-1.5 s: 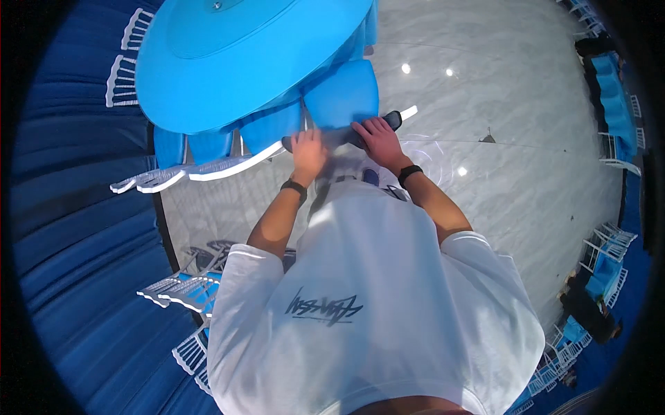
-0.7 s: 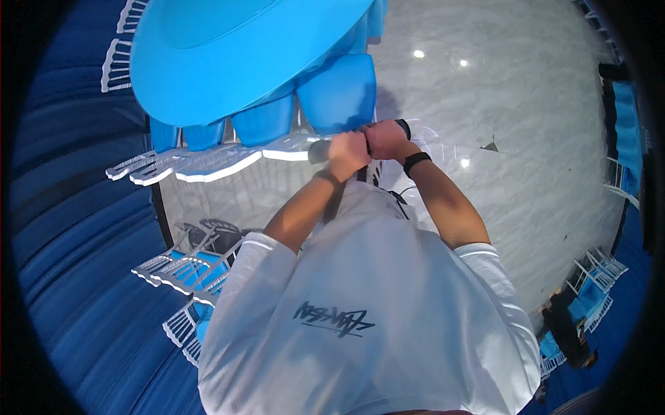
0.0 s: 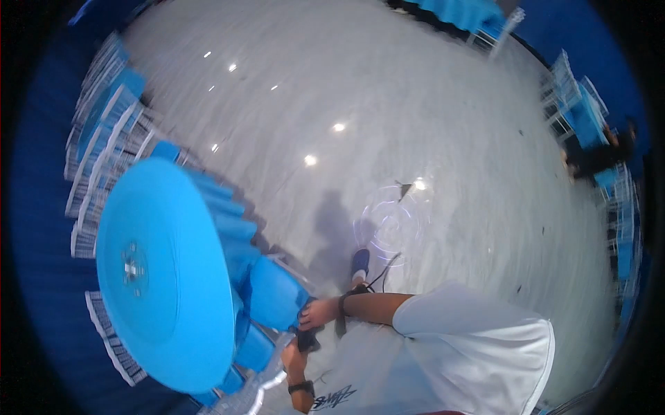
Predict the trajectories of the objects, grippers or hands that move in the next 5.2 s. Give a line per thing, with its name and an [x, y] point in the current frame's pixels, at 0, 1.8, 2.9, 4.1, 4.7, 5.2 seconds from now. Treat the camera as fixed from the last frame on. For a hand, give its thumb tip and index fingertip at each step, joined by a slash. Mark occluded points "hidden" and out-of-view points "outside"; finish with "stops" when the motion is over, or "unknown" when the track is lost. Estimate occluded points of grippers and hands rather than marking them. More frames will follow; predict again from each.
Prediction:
blue and gray cleaning cloth: [306, 336] [356, 68] [266, 19] outside outside outside
left hand: [312, 347]/[299, 339] [358, 63]/[359, 66] [253, 37]/[247, 40] [240, 3]/[238, 5] outside outside/[218, 2]
right hand: [311, 326]/[300, 328] [365, 80]/[363, 68] [285, 6]/[284, 7] outside outside outside

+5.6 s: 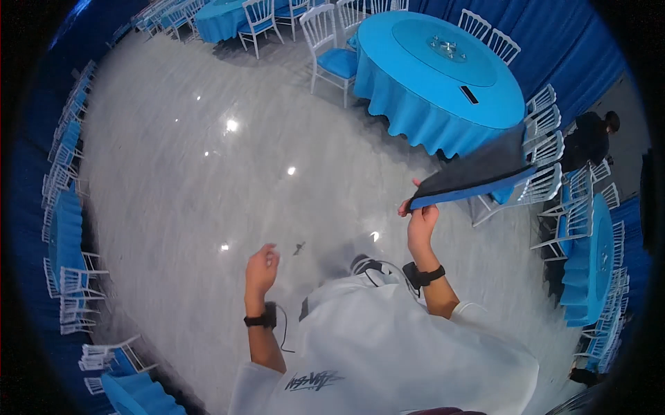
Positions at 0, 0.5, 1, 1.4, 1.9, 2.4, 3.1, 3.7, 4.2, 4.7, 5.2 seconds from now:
blue and gray cleaning cloth: [478, 172] [356, 156] [290, 68] [286, 53] [284, 30] [315, 23] [323, 21] [318, 26] [318, 26] [322, 26] [321, 33]
left hand: [276, 254]/[275, 246] [257, 166]/[258, 165] [252, 88]/[247, 81] [280, 56]/[284, 49] [271, 32]/[278, 28] [297, 20]/[301, 20] [318, 19]/[328, 16] [319, 22]/[327, 24] [320, 22]/[328, 23] [330, 23]/[336, 24] [322, 29]/[330, 31]
right hand: [418, 199]/[416, 186] [375, 140]/[374, 137] [292, 71]/[291, 67] [291, 49]/[293, 48] [297, 28]/[302, 24] [308, 31]/[318, 24] [310, 29]/[323, 20] [299, 33]/[304, 31] [291, 27]/[296, 29] [303, 30]/[314, 27] [310, 37]/[315, 39]

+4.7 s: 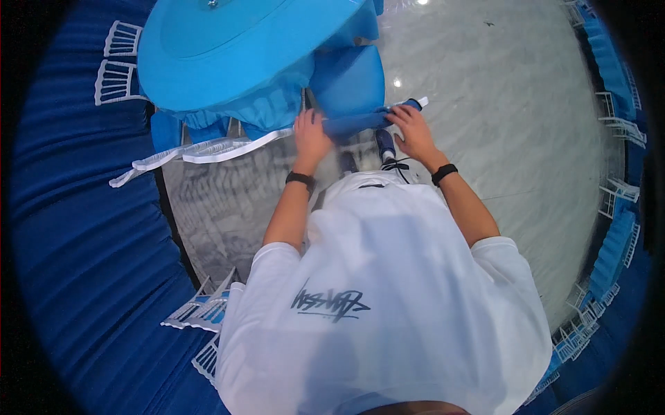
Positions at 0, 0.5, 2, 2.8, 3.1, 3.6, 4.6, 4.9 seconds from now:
left hand: [323, 132]/[324, 113] [346, 138]/[341, 115] [333, 143]/[333, 131] [332, 141]/[331, 130] stops
right hand: [401, 134]/[389, 112] [392, 123]/[386, 113] [389, 129]/[387, 123] stops

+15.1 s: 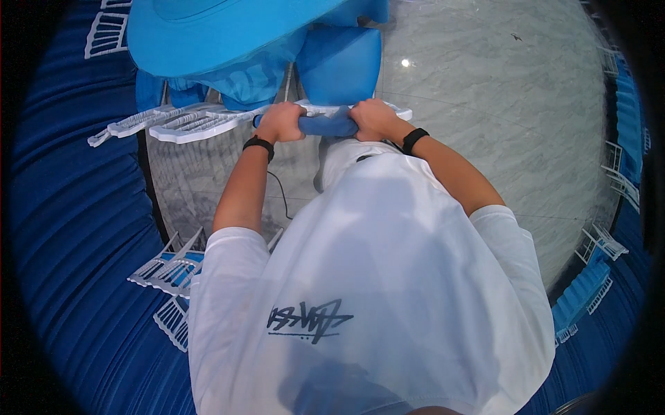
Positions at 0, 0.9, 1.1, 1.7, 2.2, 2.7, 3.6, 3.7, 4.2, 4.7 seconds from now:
blue and gray cleaning cloth: [324, 124] [323, 124] [325, 126] [329, 118] [336, 123] [333, 117] [341, 115] [335, 116] [332, 120] [329, 119]
left hand: [297, 135]/[302, 118] [297, 132]/[299, 121] [297, 136]/[302, 121] [309, 127]/[307, 116] [315, 127]/[310, 114] [321, 128]/[317, 112] [316, 127]/[318, 119] [315, 128]/[317, 119] [309, 129]/[310, 120] [308, 128]/[310, 116]
right hand: [363, 130]/[361, 123] [362, 130]/[360, 122] [363, 132]/[360, 124] [365, 124]/[363, 114] [366, 125]/[365, 113] [368, 126]/[368, 112] [374, 125]/[364, 111] [372, 126]/[362, 110] [365, 137]/[361, 119] [362, 133]/[363, 112]

